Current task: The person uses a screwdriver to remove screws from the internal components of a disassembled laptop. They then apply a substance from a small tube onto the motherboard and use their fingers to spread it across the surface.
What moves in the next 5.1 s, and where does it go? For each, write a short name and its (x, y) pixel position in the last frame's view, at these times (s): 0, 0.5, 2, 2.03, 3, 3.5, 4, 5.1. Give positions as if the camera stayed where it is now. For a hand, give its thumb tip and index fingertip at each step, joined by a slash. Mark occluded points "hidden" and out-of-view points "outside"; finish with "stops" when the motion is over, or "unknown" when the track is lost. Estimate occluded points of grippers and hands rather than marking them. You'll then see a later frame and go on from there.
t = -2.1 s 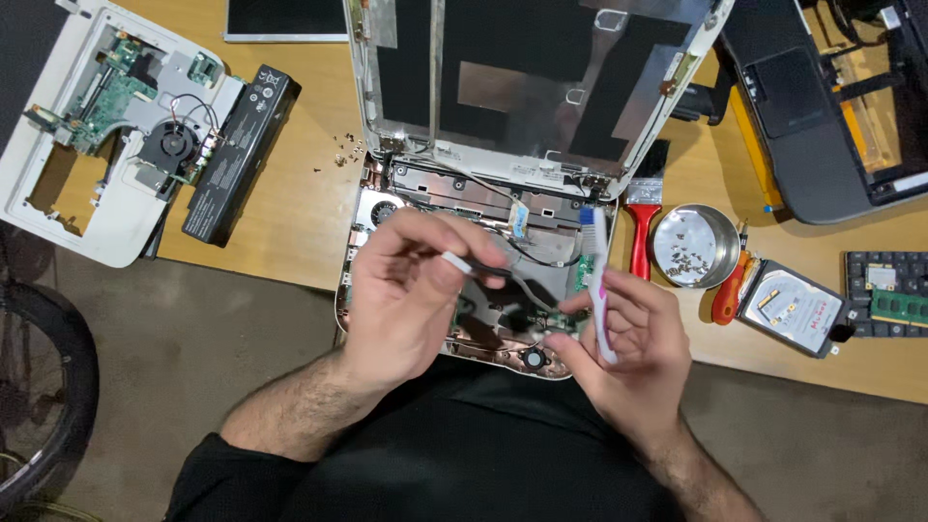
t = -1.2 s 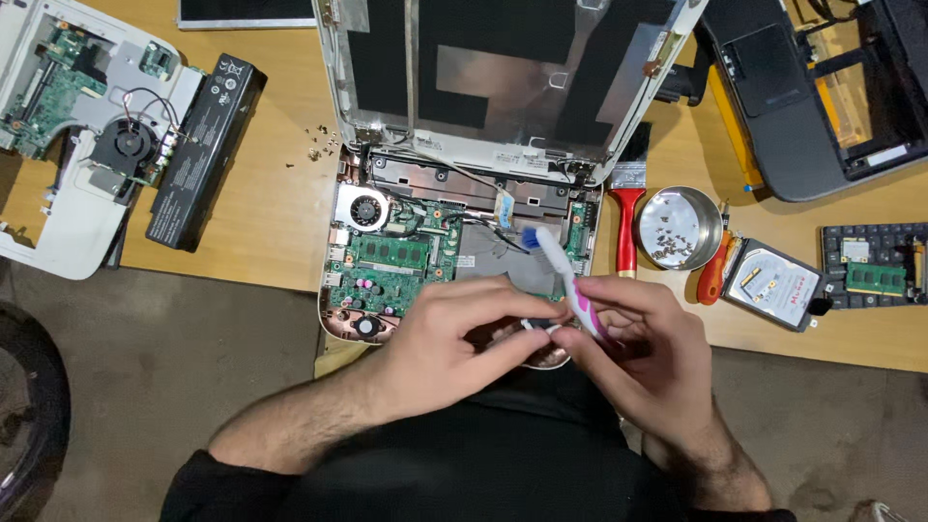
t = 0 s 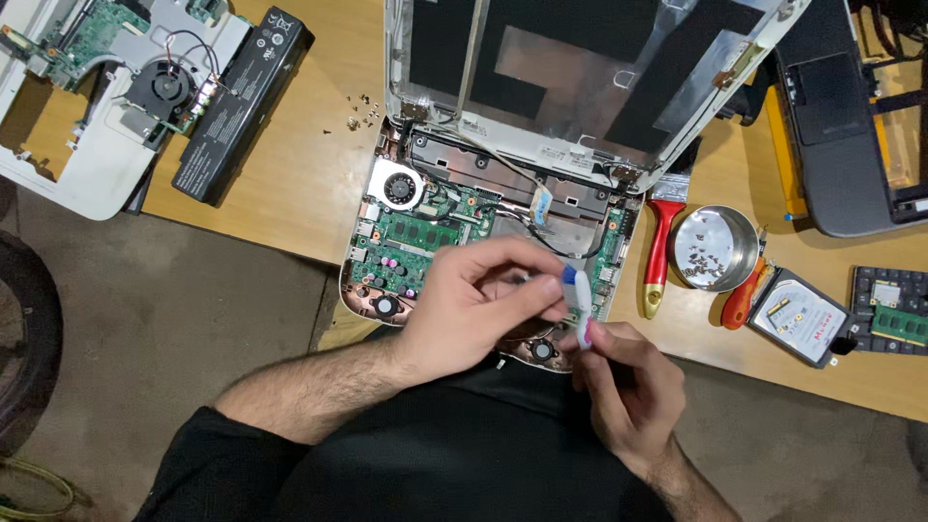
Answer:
white and pink toothbrush: (584, 319) (580, 319) (572, 305) (576, 307) (577, 304) (580, 302) (576, 307) (569, 303)
grey cable with white connectors: (525, 281) (531, 273) (514, 261) (519, 268) (513, 268) (524, 295) (525, 294) (518, 303)
left hand: (557, 288)/(563, 275) (554, 275)/(559, 264) (542, 261)/(553, 247) (547, 266)/(556, 253) (546, 270)/(559, 247) (536, 276)/(559, 245) (534, 270)/(537, 258) (532, 274)/(544, 279)
right hand: (587, 356)/(590, 330) (581, 353)/(584, 329) (570, 336)/(576, 320) (570, 335)/(579, 318) (578, 335)/(586, 318) (581, 333)/(591, 310) (574, 341)/(584, 316) (569, 339)/(577, 314)

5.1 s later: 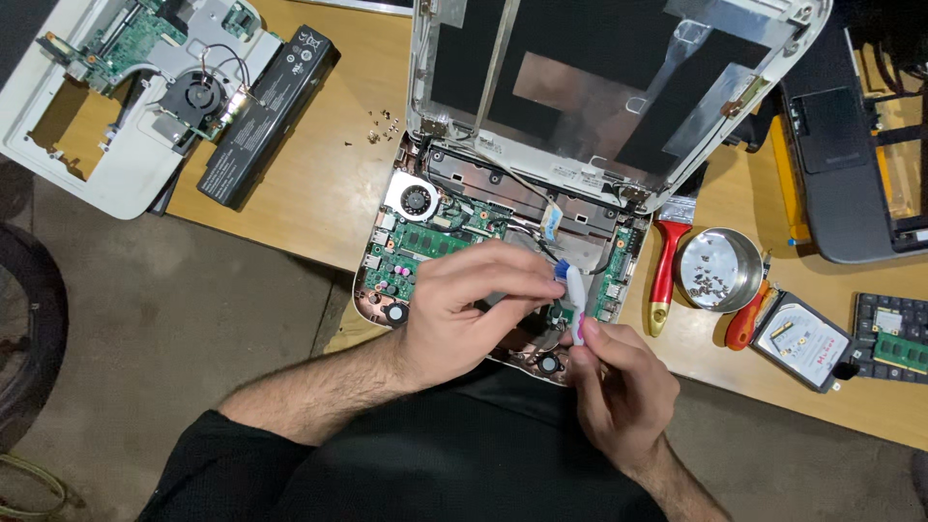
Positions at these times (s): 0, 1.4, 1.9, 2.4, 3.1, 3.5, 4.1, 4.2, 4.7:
white and pink toothbrush: (579, 316) (569, 317) (567, 317) (572, 316) (672, 314) (652, 297) (639, 280) stops
grey cable with white connectors: (531, 313) (537, 304) (532, 302) (539, 311) (528, 290) (512, 272) (505, 276) (514, 291) (527, 293)
left hand: (544, 286)/(557, 291) (548, 283)/(549, 274) (537, 274)/(541, 272) (549, 296)/(547, 273) (521, 264)/(540, 261) (508, 248)/(522, 245) (516, 252)/(520, 234) (527, 260)/(530, 244) (468, 238)/(508, 216)
right hand: (577, 352)/(585, 327) (569, 351)/(574, 333) (571, 352)/(575, 330) (573, 352)/(577, 330) (673, 350)/(685, 322) (646, 354)/(648, 311) (617, 324)/(635, 289) (579, 351)/(605, 316) (548, 357)/(547, 337)

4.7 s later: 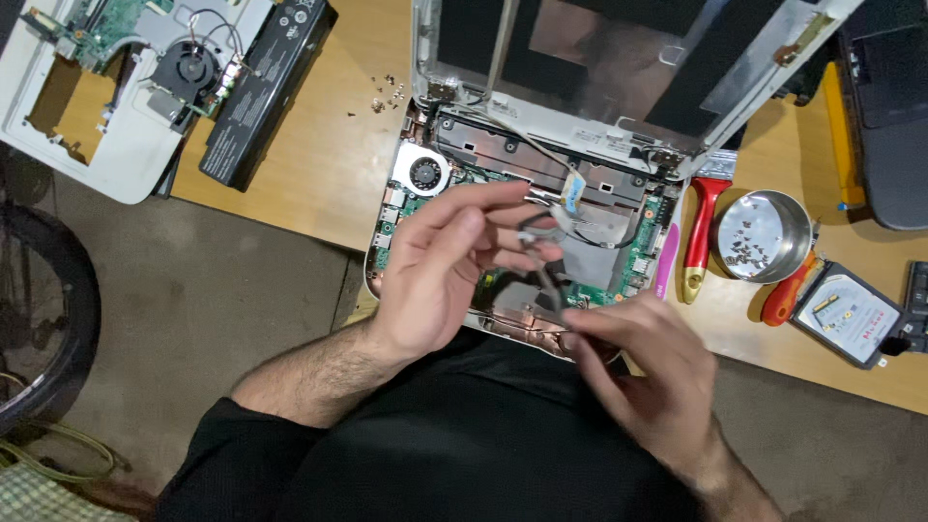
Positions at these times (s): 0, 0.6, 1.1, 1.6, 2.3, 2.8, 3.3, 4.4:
grey cable with white connectors: (545, 273) (539, 282) (526, 279) (534, 279) (522, 276) stops
left hand: (479, 214)/(524, 189) (454, 272)/(473, 259) (460, 290)/(464, 273) (469, 292)/(473, 268) (458, 280)/(463, 284) (464, 287)/(461, 282) (462, 280)/(458, 280) (466, 279)/(464, 280)
right hand: (568, 338)/(566, 318) (596, 294)/(599, 291) (581, 288)/(585, 289) (587, 283)/(592, 287) (575, 283)/(579, 288) (577, 284)/(580, 289) (575, 282)/(578, 289) (577, 281)/(580, 297)

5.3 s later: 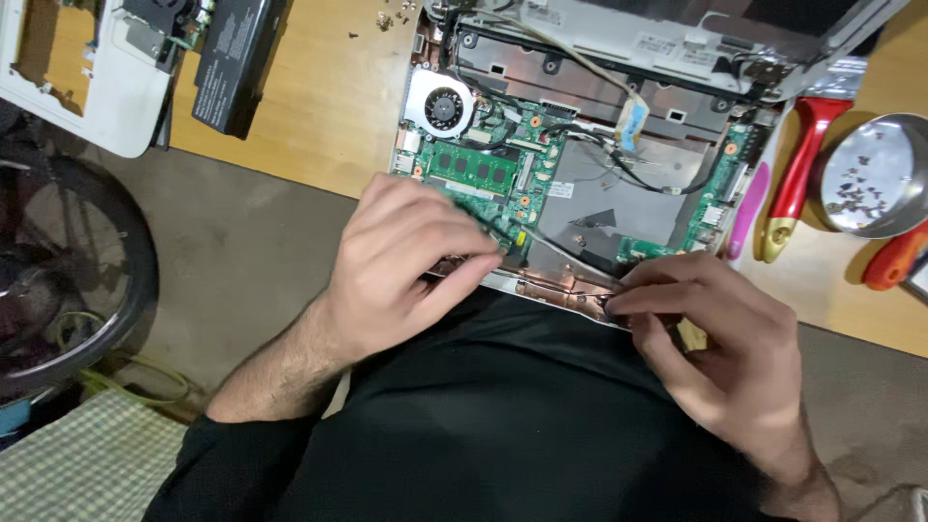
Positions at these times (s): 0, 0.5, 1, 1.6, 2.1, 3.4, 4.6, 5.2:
grey cable with white connectors: (566, 255) (636, 246) (574, 296) (542, 305) (549, 299) (485, 263) (587, 286) (576, 278)
left hand: (503, 258)/(488, 252) (603, 380)/(590, 308) (531, 314)/(536, 298) (477, 247)/(486, 242) (488, 241)/(482, 240) (470, 221)/(460, 230) (551, 280)/(533, 269) (520, 257)/(524, 252)
right hand: (631, 309)/(614, 310) (608, 301)/(603, 280) (617, 264)/(628, 272) (578, 335)/(583, 316) (583, 325)/(587, 312) (500, 304)/(488, 246) (663, 306)/(681, 292) (650, 317)/(655, 290)

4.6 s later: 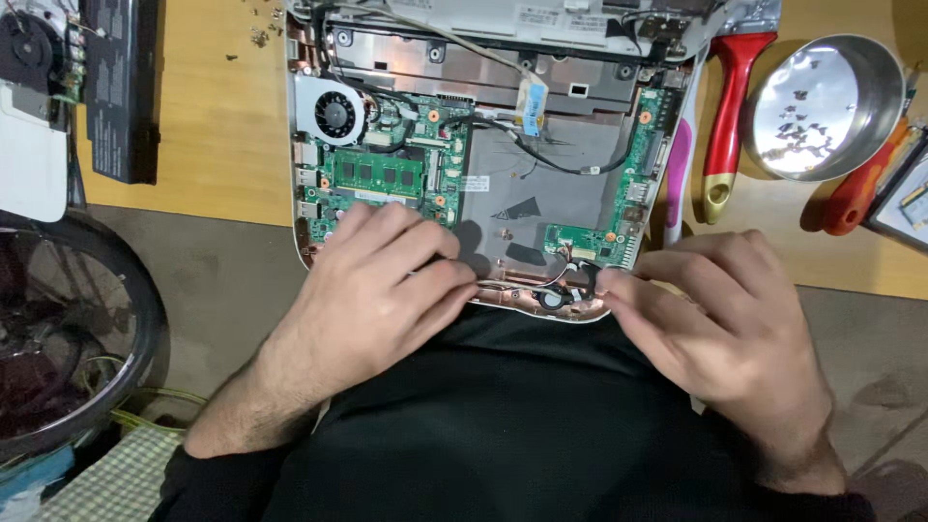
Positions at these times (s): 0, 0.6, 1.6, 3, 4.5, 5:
grey cable with white connectors: (519, 286) (514, 279) (515, 272) (584, 276) (582, 270) (506, 276)
left hand: (481, 284)/(458, 276) (444, 265)/(445, 260) (427, 296)/(444, 266) (570, 252)/(556, 254) (583, 249)/(579, 231) (495, 254)/(485, 237)
right hand: (604, 296)/(618, 281) (589, 310)/(589, 282) (579, 289)/(597, 279) (603, 275)/(618, 276) (595, 280)/(617, 283) (613, 305)/(639, 305)

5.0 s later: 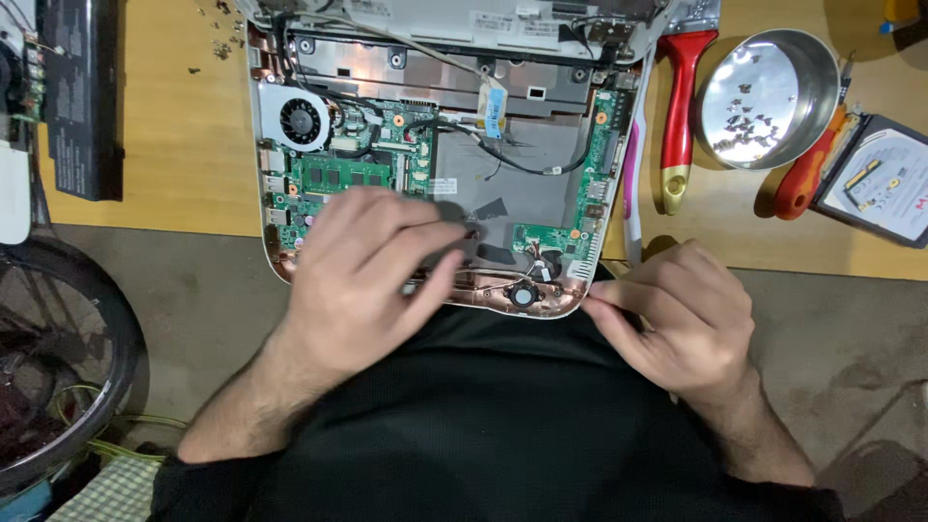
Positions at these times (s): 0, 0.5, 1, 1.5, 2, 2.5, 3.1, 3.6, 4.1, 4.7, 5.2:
left hand: (464, 251)/(454, 235) (272, 171)/(243, 138) (302, 191)/(289, 168) (439, 224)/(409, 159) (446, 235)/(421, 154) (253, 165)/(245, 124) (267, 157)/(256, 117) (277, 159)/(264, 114) (323, 190)/(302, 154) (340, 207)/(305, 161) (351, 221)/(308, 164)
right hand: (581, 297)/(606, 297) (554, 306)/(581, 282) (560, 297)/(586, 280) (568, 294)/(582, 281) (568, 294)/(583, 281) (550, 328)/(591, 294) (615, 309)/(634, 268) (611, 308)/(635, 260) (619, 301)/(637, 260) (614, 308)/(628, 266) (609, 310)/(625, 267)

